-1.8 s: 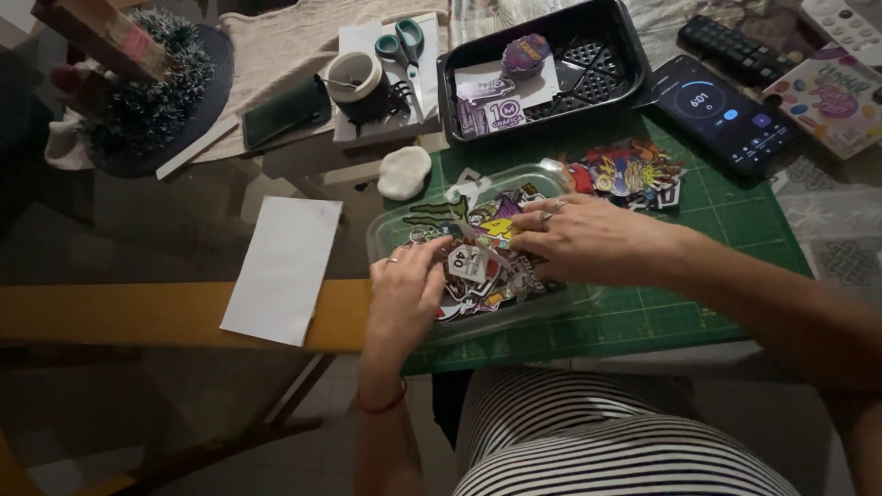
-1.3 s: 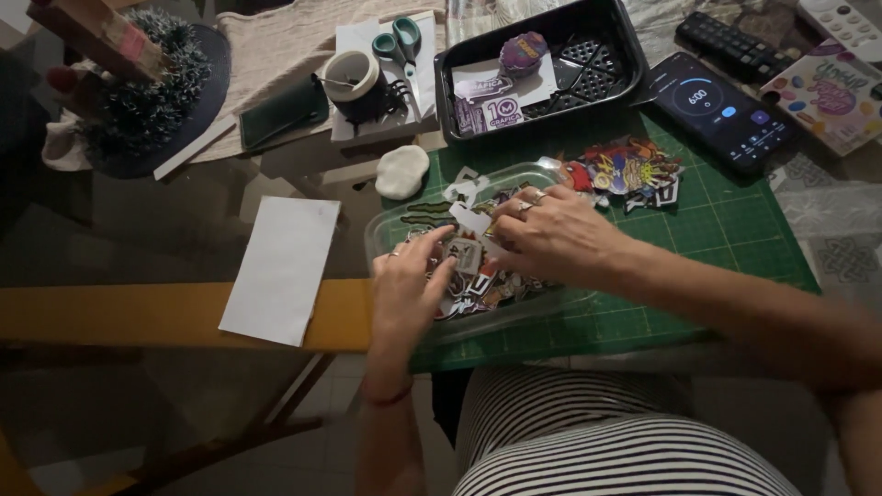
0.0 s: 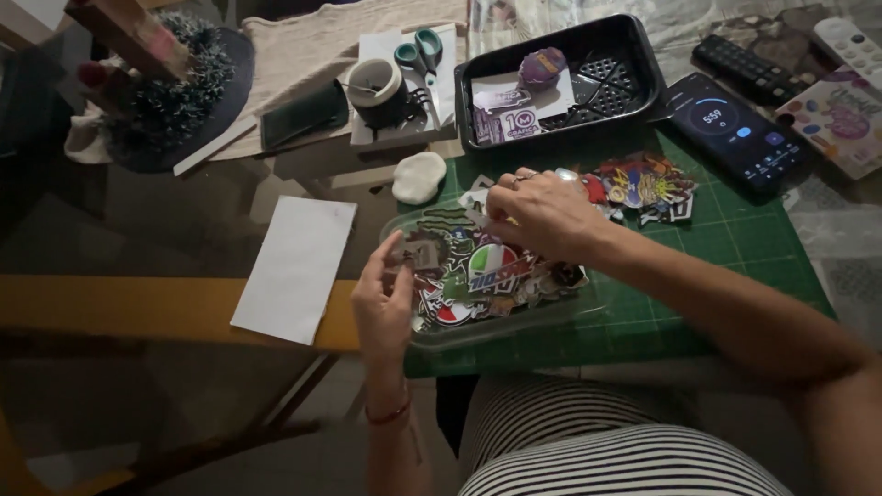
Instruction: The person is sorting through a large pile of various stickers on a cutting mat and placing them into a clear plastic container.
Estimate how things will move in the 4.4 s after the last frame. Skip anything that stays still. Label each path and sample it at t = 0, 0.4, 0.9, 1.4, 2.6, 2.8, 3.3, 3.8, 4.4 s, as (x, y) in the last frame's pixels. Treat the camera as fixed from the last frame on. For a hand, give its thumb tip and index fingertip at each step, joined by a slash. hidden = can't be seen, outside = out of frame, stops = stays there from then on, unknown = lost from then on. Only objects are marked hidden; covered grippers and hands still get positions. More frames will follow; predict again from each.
sticker bunch with round green-white-red logo: (495, 267) (482, 274) (486, 265) (503, 237) (645, 171) (646, 194) stops
sticker bunch with yellow 46: (543, 222) (543, 222) (543, 222) (543, 222) (543, 222) (543, 222) (528, 216) (516, 232) (507, 252)
left hand: (407, 271)/(399, 235) (414, 272)/(406, 234) (416, 268)/(408, 234) (399, 268)/(387, 232) (461, 272)/(449, 235) (458, 273)/(451, 238) (477, 286)/(476, 263) (492, 302)/(493, 283) (497, 307)/(495, 293)
right hand: (488, 232)/(500, 217) (494, 294)/(484, 254) (498, 281)/(486, 246) (509, 241)/(492, 229) (635, 162)/(618, 158) (632, 153)/(616, 124) (529, 239)/(540, 210) (514, 253)/(525, 224) (511, 248)/(517, 243)

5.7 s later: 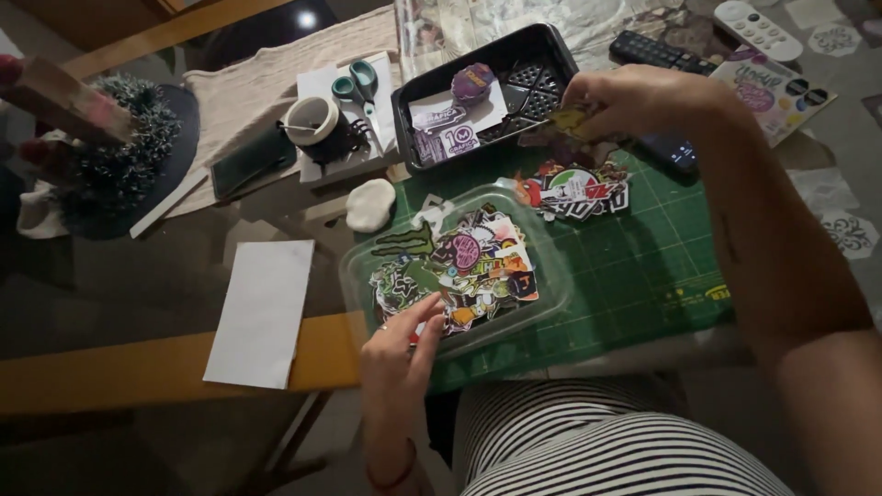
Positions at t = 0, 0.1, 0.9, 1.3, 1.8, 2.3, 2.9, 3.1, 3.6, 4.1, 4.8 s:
sticker bunch with yellow 46: (571, 123) (573, 168) (574, 185) stops
round pink sticker: (464, 251) (464, 251) (453, 257) (453, 246) (555, 171) (573, 204) stops
long dark green sticker: (423, 277) (423, 277) (423, 277) (423, 277) (423, 277) (394, 283) (355, 288) (364, 295) (452, 256) (433, 257) (240, 331)
left hand: (439, 321)/(438, 296) (439, 322)/(435, 296) (385, 312)/(374, 286) (402, 311)/(394, 286) (424, 288)/(403, 263) (432, 286)/(409, 257) (374, 274)/(376, 264) (382, 287)/(383, 273) (387, 292)/(387, 280) (379, 297)/(379, 283) (401, 326)/(399, 318)
right hand: (583, 136)/(568, 121) (587, 158)/(564, 130) (462, 266)/(449, 250) (469, 265)/(451, 238) (550, 182)/(545, 169) (541, 173)/(530, 145) (587, 106)/(576, 88) (568, 141)/(555, 140) (547, 431)/(505, 400) outside/(522, 476) (460, 270)/(471, 275)

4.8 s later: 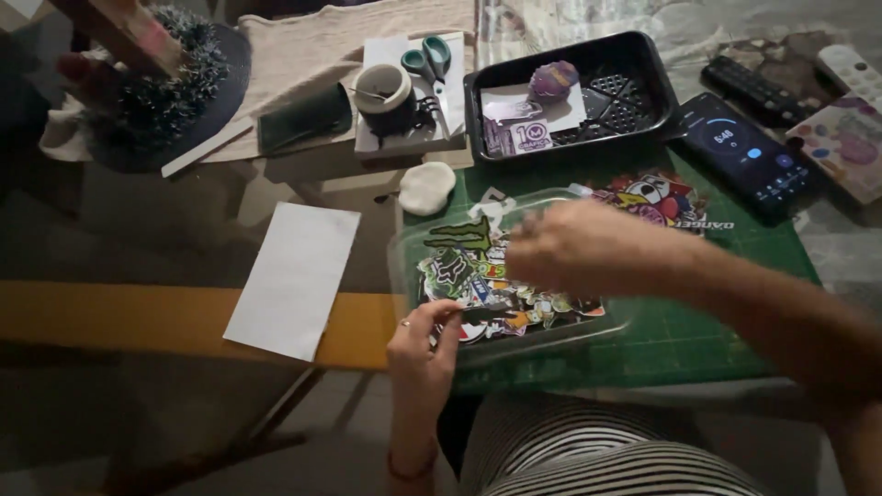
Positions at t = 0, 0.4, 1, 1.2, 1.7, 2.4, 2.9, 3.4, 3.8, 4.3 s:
long dark green sticker: (481, 313) (477, 304) (474, 302) (465, 301) (448, 310) (461, 306) (474, 300) (500, 295) (486, 307) (480, 314)
left hand: (458, 317)/(457, 308) (456, 309)/(454, 299) (450, 312)/(447, 304) (435, 313)/(435, 306) (416, 316)/(415, 309) (433, 305)/(429, 299) (440, 304)/(442, 293) (479, 298)/(477, 287) (464, 313)/(462, 305) (460, 321)/(459, 313)
right hand: (531, 271)/(543, 278) (535, 124)/(548, 130) (618, 136)/(614, 110) (619, 150)/(617, 129) (759, 38)/(763, 19) (742, 187)/(808, 120) (736, 190)/(797, 125) (696, 189)/(703, 119) (485, 119)/(473, 88) (416, 68)/(439, 56)

